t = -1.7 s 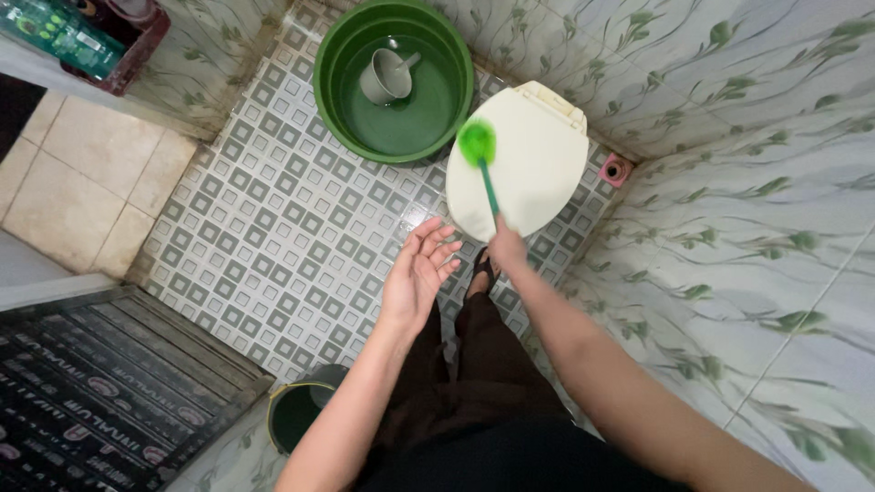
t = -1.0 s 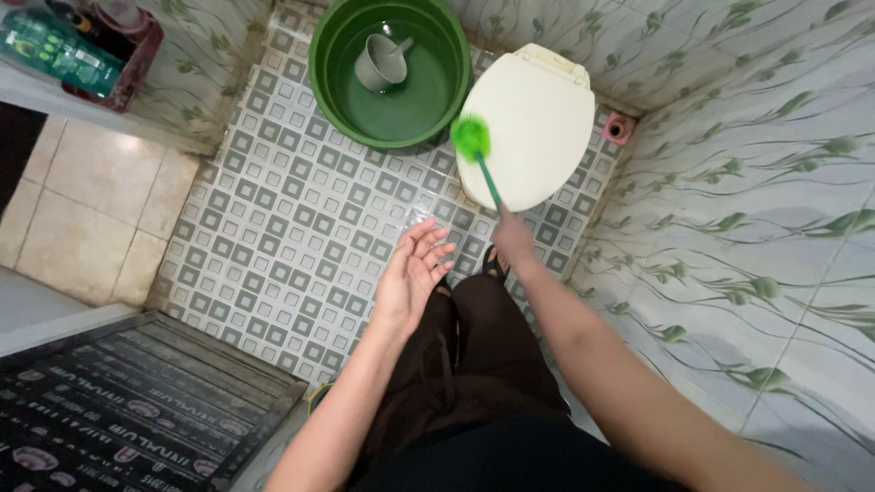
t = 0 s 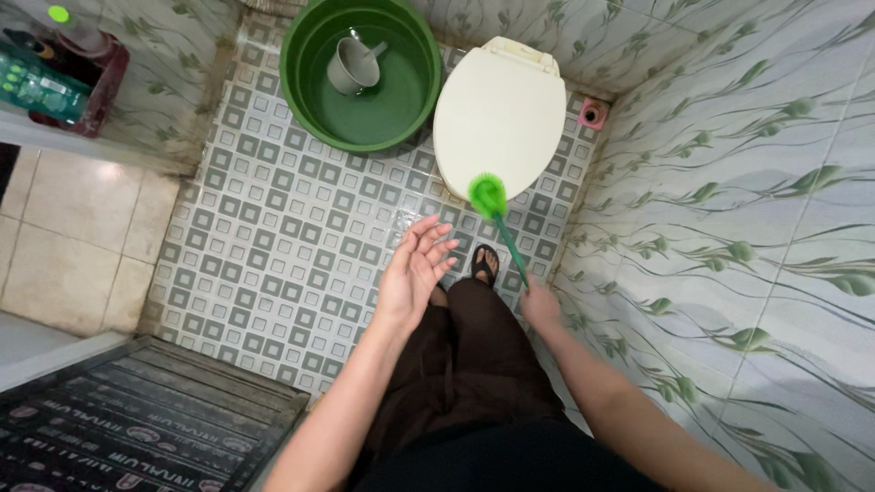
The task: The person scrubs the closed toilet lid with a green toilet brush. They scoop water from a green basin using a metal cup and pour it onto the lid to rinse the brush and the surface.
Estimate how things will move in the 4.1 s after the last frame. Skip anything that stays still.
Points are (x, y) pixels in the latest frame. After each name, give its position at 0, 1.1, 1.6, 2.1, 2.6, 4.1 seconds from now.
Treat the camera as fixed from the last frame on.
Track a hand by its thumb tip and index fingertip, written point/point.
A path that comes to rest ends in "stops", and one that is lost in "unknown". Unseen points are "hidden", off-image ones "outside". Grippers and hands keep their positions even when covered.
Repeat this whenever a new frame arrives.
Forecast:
green toilet brush: (499, 221) (488, 123) (508, 201) (531, 165) (546, 114) (552, 115)
left hand: (411, 234)/(436, 218) (404, 234)/(430, 220) (414, 223)/(440, 210) (451, 201)/(476, 189) (495, 160)/(518, 144) (491, 141)/(513, 123)
right hand: (523, 290)/(525, 268) (505, 178)/(503, 160) (517, 275)/(527, 253) (543, 236)/(547, 214) (562, 166)/(559, 150) (564, 165)/(562, 153)

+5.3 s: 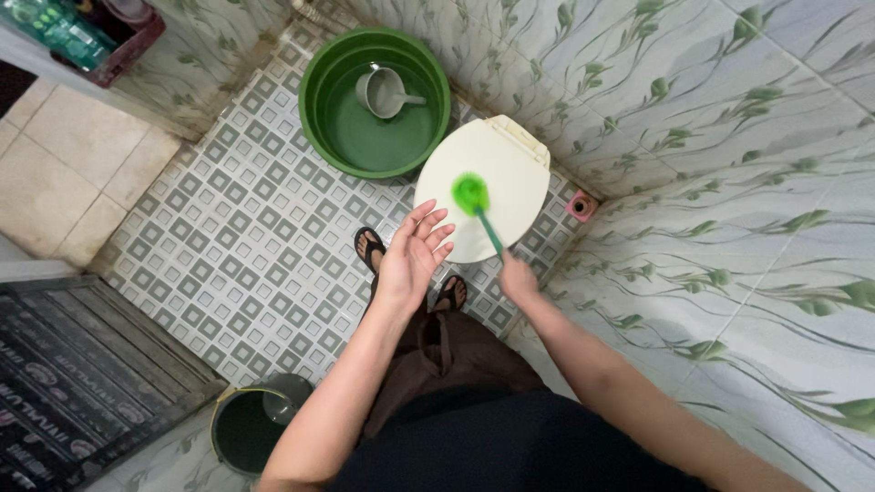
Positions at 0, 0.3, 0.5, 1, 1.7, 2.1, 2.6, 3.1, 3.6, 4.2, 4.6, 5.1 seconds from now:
green toilet brush: (481, 215) (472, 153) (475, 204) (476, 154) (496, 168) (526, 196) (461, 186) (541, 217) (454, 213) (463, 216) (503, 231) (457, 241)
left hand: (411, 218)/(435, 204) (404, 228)/(427, 214) (407, 223)/(430, 209) (411, 218)/(436, 206) (406, 218)/(431, 209) (405, 218)/(429, 209) (406, 217)/(432, 207) (431, 230)/(455, 219) (414, 246)/(439, 235) (401, 245)/(427, 235) (389, 259)/(415, 249) (388, 270)/(413, 260)
right hand: (509, 265)/(503, 246) (490, 194)/(488, 181) (502, 266)/(499, 243) (495, 200)/(492, 185) (488, 214)/(492, 202) (522, 244)/(530, 229) (467, 237)/(472, 222) (531, 261)/(538, 249) (482, 266)/(477, 248) (470, 268)/(472, 255) (514, 282)/(516, 270) (461, 296)/(467, 280)

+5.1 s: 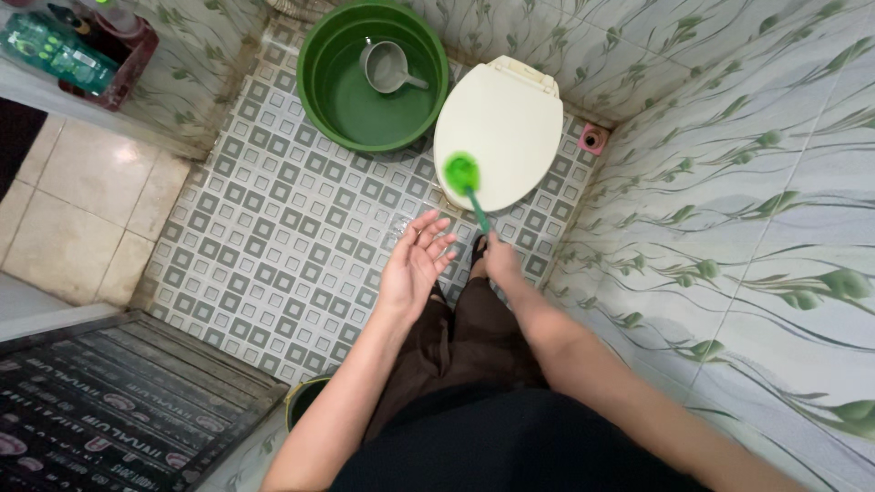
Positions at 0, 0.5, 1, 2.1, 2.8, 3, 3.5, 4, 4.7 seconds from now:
green toilet brush: (472, 195) (539, 202) (472, 218) (534, 220) (542, 227) (502, 218) (544, 196) (454, 187) (477, 159)
left hand: (412, 229)/(436, 214) (404, 232)/(427, 216) (410, 238)/(433, 222) (410, 231)/(437, 213) (425, 229)/(451, 213) (426, 226)/(451, 209) (435, 202)/(460, 185) (432, 182)/(456, 164) (447, 185)/(470, 167)
right hand: (487, 250)/(490, 233) (534, 245)/(541, 229) (508, 267)/(502, 249) (533, 265)/(541, 250) (545, 274)/(551, 263) (517, 268)/(520, 259) (555, 242)/(559, 230) (498, 223)/(490, 211) (505, 205)/(502, 192)

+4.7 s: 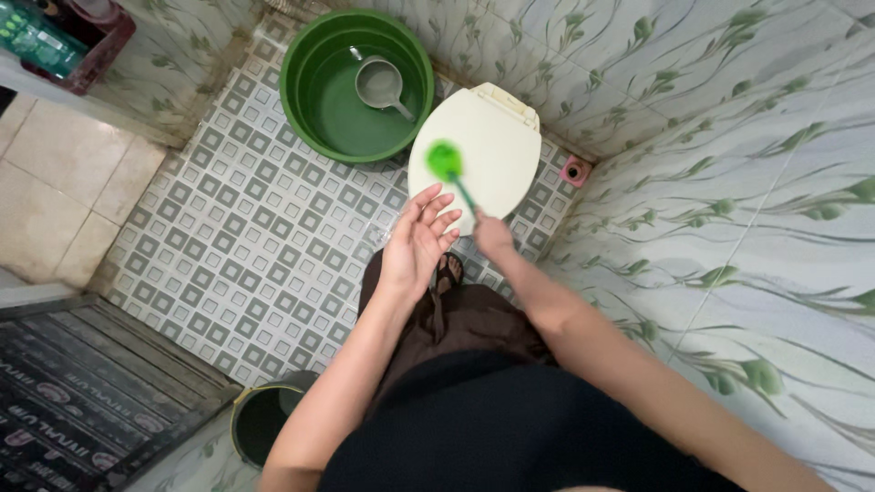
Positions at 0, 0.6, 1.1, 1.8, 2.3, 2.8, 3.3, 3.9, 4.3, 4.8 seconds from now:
green toilet brush: (455, 179) (525, 164) (457, 143) (449, 101) (496, 109) (516, 133) (429, 149) (472, 158) (494, 165) (451, 197)
left hand: (414, 204)/(439, 188) (407, 177)/(432, 163) (400, 146)/(427, 137) (377, 98)/(404, 92) (367, 83)/(396, 80) (371, 108)/(397, 100) (393, 140)/(415, 127) (413, 149)/(438, 136) (417, 160)/(440, 146) (415, 172)/(438, 155)
right hand: (479, 226)/(478, 213) (523, 212)/(534, 200) (486, 191)/(482, 179) (468, 153)/(468, 140) (483, 155)/(491, 139) (507, 180)/(516, 173) (465, 193)/(459, 179) (483, 204)/(482, 189) (522, 208)/(518, 197) (479, 241)/(478, 225)

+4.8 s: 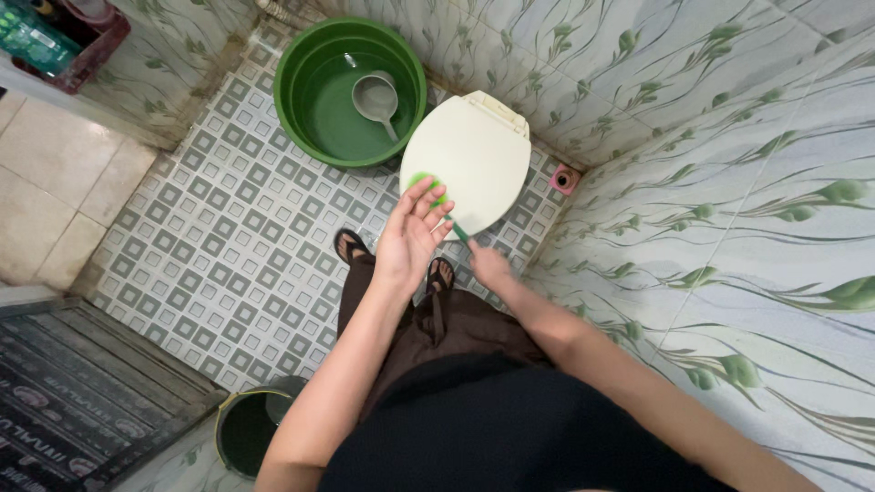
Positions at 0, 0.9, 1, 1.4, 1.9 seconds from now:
green toilet brush: (444, 213) (446, 224) (460, 223) (489, 213) (434, 200)
left hand: (408, 196)/(431, 180) (379, 241)/(402, 226) (374, 244)/(397, 229) (373, 245)/(397, 231) (360, 244)/(384, 231)
right hand: (472, 257)/(471, 241) (468, 272)/(467, 259) (490, 268)/(489, 256) (490, 261)/(493, 250) (452, 253)/(448, 235)

